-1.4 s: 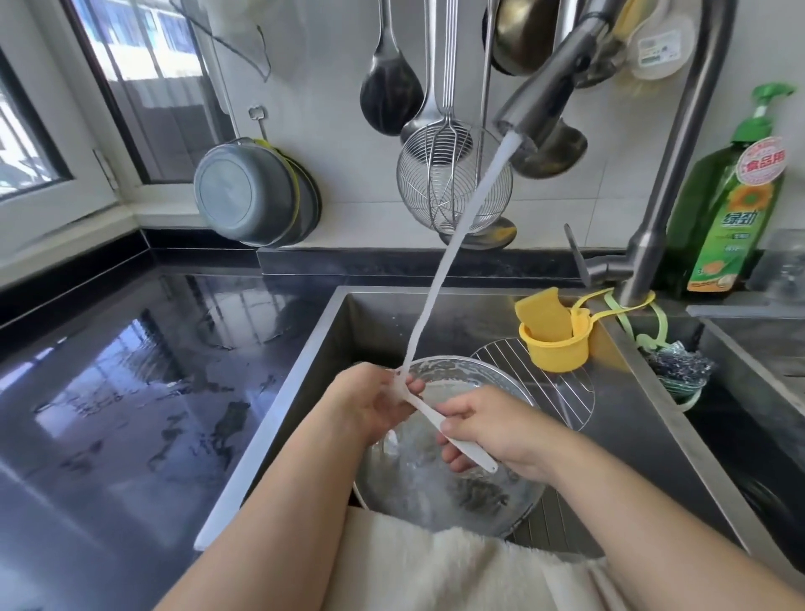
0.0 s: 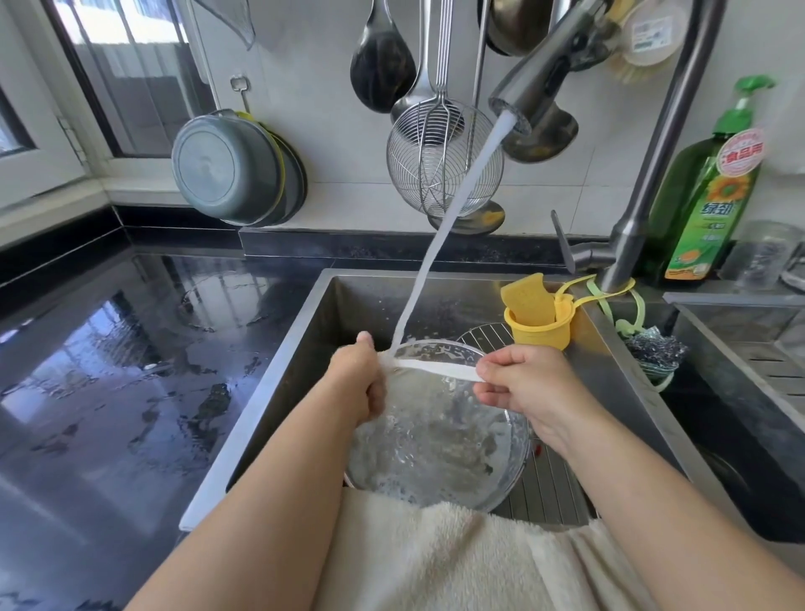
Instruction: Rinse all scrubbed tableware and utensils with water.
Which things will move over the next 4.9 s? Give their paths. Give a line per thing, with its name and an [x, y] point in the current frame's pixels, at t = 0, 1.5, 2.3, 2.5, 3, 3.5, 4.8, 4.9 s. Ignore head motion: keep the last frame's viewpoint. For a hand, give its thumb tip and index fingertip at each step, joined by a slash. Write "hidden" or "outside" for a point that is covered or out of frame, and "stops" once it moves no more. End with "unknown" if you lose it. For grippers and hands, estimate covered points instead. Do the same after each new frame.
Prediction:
small white cleaning brush: [434, 368] [454, 376] [388, 412] [390, 412] [413, 388] [476, 292] [532, 284] [532, 284]
round stainless steel pan: [434, 431] [434, 431] [434, 431] [434, 431] [434, 431] [434, 431] [443, 434] [451, 443]
faucet lever handle: [563, 242] [563, 242] [553, 227] [553, 227] [562, 235] stops
left hand: [369, 334]/[390, 364] [390, 337]/[408, 368] [373, 341]/[401, 356] [378, 337]/[404, 356] [416, 345]/[417, 326] [417, 317]/[422, 311] [358, 370]/[351, 374] [384, 360]/[384, 371]
right hand: [477, 372]/[477, 371] [499, 396]/[494, 393] [556, 275]/[558, 262] [557, 276]/[561, 263] [459, 321]/[461, 331] [485, 295]/[488, 315] [582, 54]/[569, 61] outside/[551, 28]

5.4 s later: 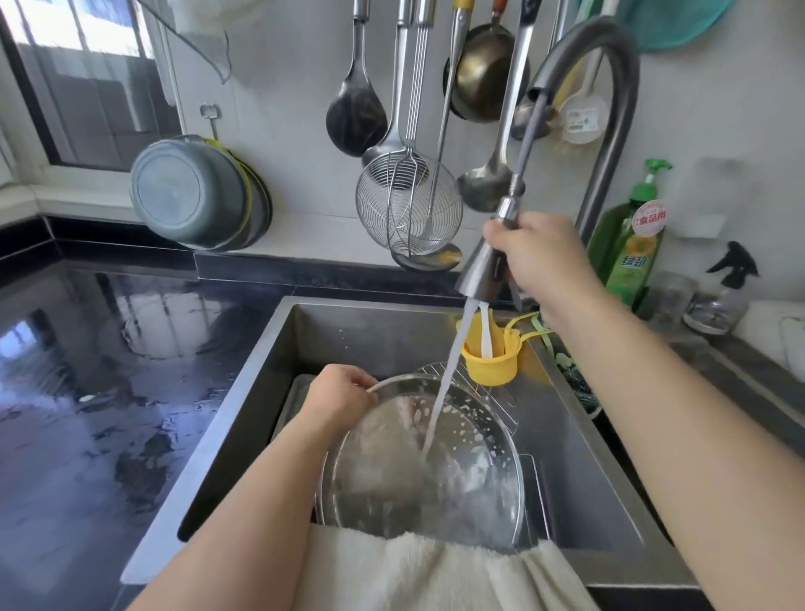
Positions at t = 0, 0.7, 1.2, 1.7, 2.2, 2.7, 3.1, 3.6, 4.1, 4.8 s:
round stainless steel pan: [423, 469] [427, 471] [410, 443] [404, 430] [410, 437] [419, 394] [442, 393] [443, 398] [442, 408] [393, 393]
pull-out faucet spray head: [488, 262] [482, 303] [482, 303] [499, 304] [480, 299] [509, 312] [456, 305] [488, 299] [486, 308] [522, 317]
left hand: [375, 396]/[382, 396] [382, 387]/[395, 386] [372, 346]/[390, 336] [354, 335]/[374, 326] [357, 345]/[368, 336] [340, 335]/[341, 337] [354, 343]/[352, 346] [348, 366]/[347, 369] [366, 348]/[362, 355] [333, 318]/[335, 311]
right hand: [486, 223]/[481, 239] [473, 277]/[485, 282] [471, 279]/[485, 281] [484, 284]/[499, 281] [471, 279]/[485, 273] [488, 298]/[504, 293] [447, 289]/[460, 287] [479, 280]/[498, 272] [474, 294]/[490, 287] [513, 301]/[527, 293]

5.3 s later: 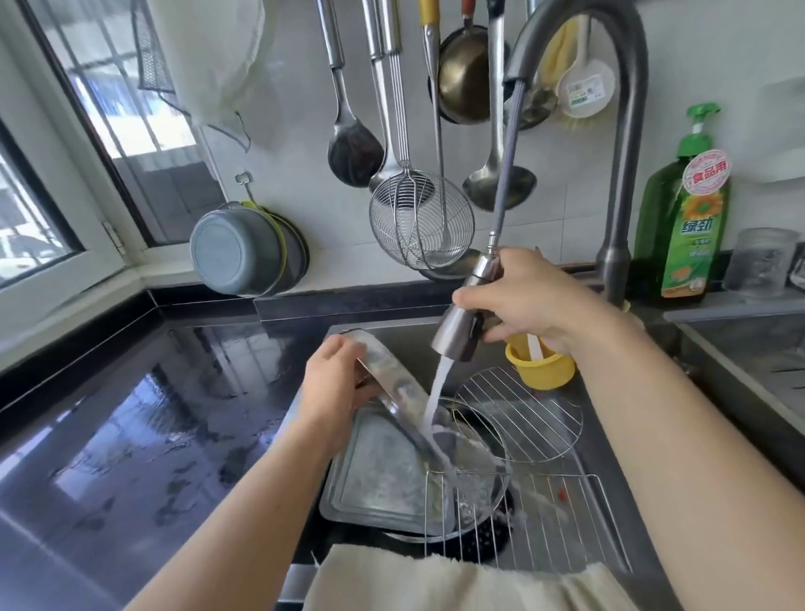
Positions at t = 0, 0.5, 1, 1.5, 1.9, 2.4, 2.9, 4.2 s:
round stainless steel pan: [400, 403] [407, 413] [428, 406] [412, 413] [418, 415] [396, 407] [426, 401] [398, 406]
pull-out faucet spray head: [465, 315] [453, 311] [475, 304] [466, 305] [458, 303] [437, 303] [429, 306] [447, 305]
left hand: [364, 358]/[367, 356] [401, 384]/[409, 378] [426, 388]/[425, 409] [393, 373]/[395, 396] [393, 388]/[402, 400] [374, 371]/[381, 366] [402, 368]/[426, 345] [373, 378]/[380, 390]
right hand: [454, 300]/[465, 290] [445, 291]/[459, 284] [465, 284]/[485, 273] [459, 285]/[476, 274] [454, 285]/[471, 276] [437, 285]/[450, 274] [424, 282]/[441, 273] [438, 283]/[457, 278]

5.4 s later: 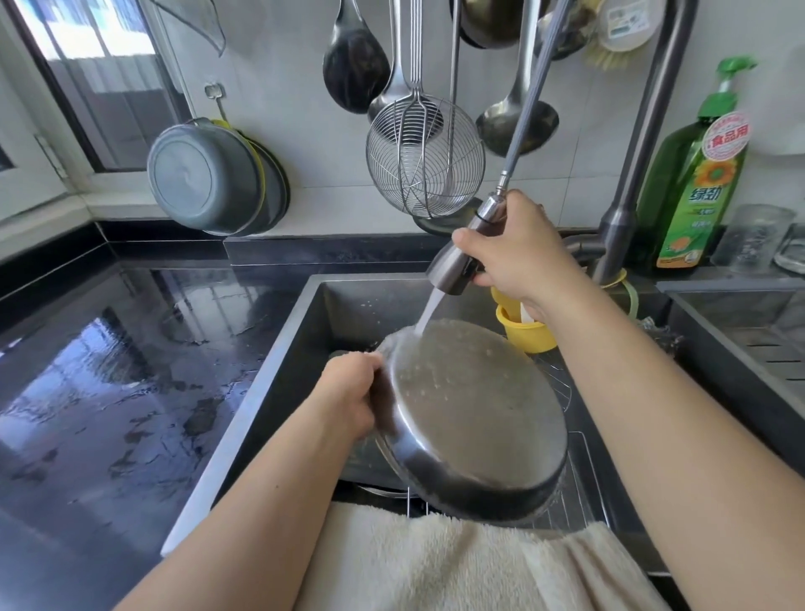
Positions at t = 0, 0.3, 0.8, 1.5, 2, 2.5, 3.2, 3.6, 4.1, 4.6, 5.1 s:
round stainless steel pan: [469, 418] [460, 421] [454, 390] [481, 402] [471, 400] [470, 396] [489, 322] [410, 365] [450, 391] [383, 356] [379, 334]
pull-out faucet spray head: [463, 254] [517, 256] [481, 271] [490, 248] [489, 270] [515, 256] [601, 237] [558, 255] [456, 253] [523, 86] [523, 86]
left hand: [389, 368]/[402, 366] [375, 372]/[383, 367] [365, 367]/[371, 357] [376, 391]/[396, 383] [380, 381]/[394, 375] [381, 386]/[385, 360] [454, 256]/[450, 240] [339, 261]/[341, 253] [360, 349]/[361, 345] [398, 225]/[393, 224] [391, 252]/[408, 263]
right hand: [453, 227]/[478, 221] [502, 237]/[524, 220] [464, 252]/[478, 242] [480, 228]/[505, 214] [469, 247]/[488, 240] [498, 234]/[519, 220] [593, 233]/[602, 208] [534, 237]/[555, 220] [448, 228]/[462, 217] [571, 248]/[546, 231] [547, 250]/[543, 221]

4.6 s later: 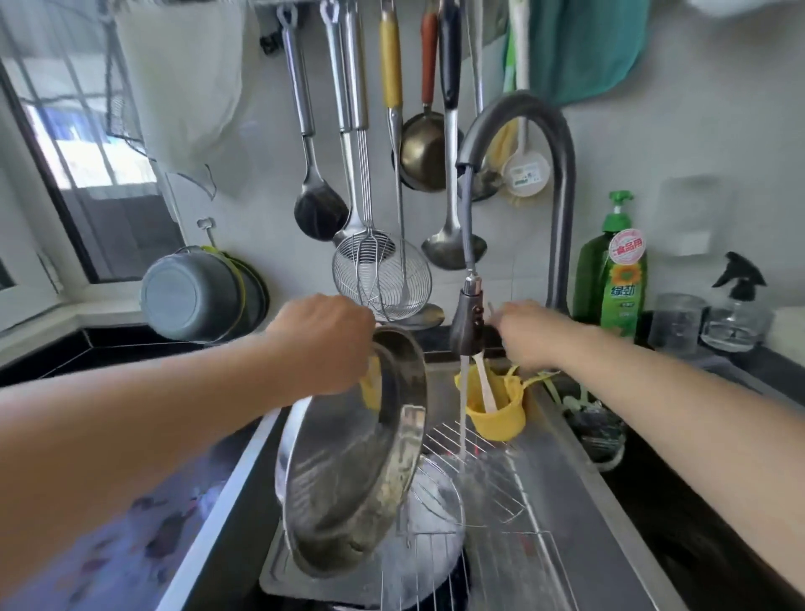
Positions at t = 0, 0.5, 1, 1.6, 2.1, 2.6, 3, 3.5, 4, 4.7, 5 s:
round stainless steel pan: [352, 454] [341, 433] [682, 437] [766, 454] [693, 438] stops
pull-out faucet spray head: [468, 319] [468, 319] [468, 319] [468, 319] [468, 319] [468, 319] [468, 319] [468, 319] [468, 319] [456, 308] [444, 362]
rectangular wire rack: [478, 573] [478, 573] [478, 573] [478, 573] [478, 573] [467, 582] [386, 549] [422, 487] [437, 505] [414, 502] [416, 504]
left hand: [355, 339]/[351, 336] [343, 369]/[360, 375] [559, 399]/[581, 412] [676, 452]/[699, 456] [384, 495]/[376, 508] [389, 551]/[392, 562] [322, 488]/[355, 499] [348, 426]/[363, 423] [353, 443]/[372, 449] [329, 427]/[349, 437] [341, 424]/[357, 436]
right hand: [512, 345]/[491, 329] [493, 345]/[490, 318] [780, 338]/[774, 355] outside [515, 401]/[512, 422] [493, 433]/[478, 435] [508, 433]/[491, 432] [499, 358]/[499, 334] [494, 336]/[494, 316] [442, 276]/[443, 284] [427, 350]/[431, 334]

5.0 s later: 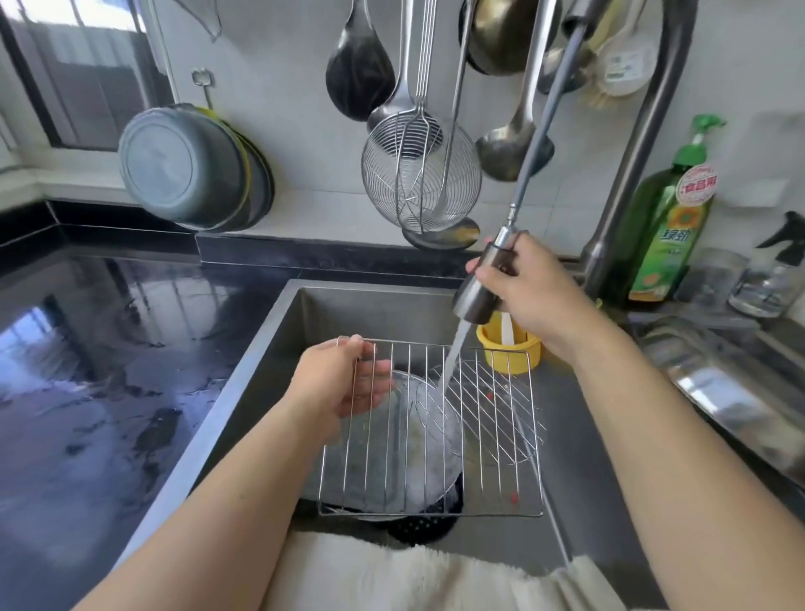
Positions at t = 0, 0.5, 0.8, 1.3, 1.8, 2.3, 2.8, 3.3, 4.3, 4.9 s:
pull-out faucet spray head: [484, 283] [504, 293] [482, 288] [469, 282] [537, 294] [447, 283] [508, 288] [522, 296] [496, 284] [489, 230]
rectangular wire rack: [434, 426] [437, 431] [433, 437] [434, 436] [419, 432] [437, 433] [425, 442] [413, 432] [425, 433] [366, 355]
left hand: [359, 337]/[376, 351] [362, 339]/[379, 353] [371, 344]/[386, 359] [386, 345]/[401, 360] [383, 340]/[395, 348] [377, 351]/[403, 346] [370, 352]/[392, 350] [352, 354]/[372, 355] [377, 351]/[401, 354] [392, 286]/[399, 282]
right hand: [470, 267]/[476, 249] [501, 295]/[500, 265] [472, 290]/[483, 261] [444, 276]/[464, 252] [519, 298]/[523, 269] [436, 281]/[443, 257] [481, 296]/[497, 264] [521, 328]/[510, 280] [476, 316]/[485, 283] [530, 285]/[522, 263]

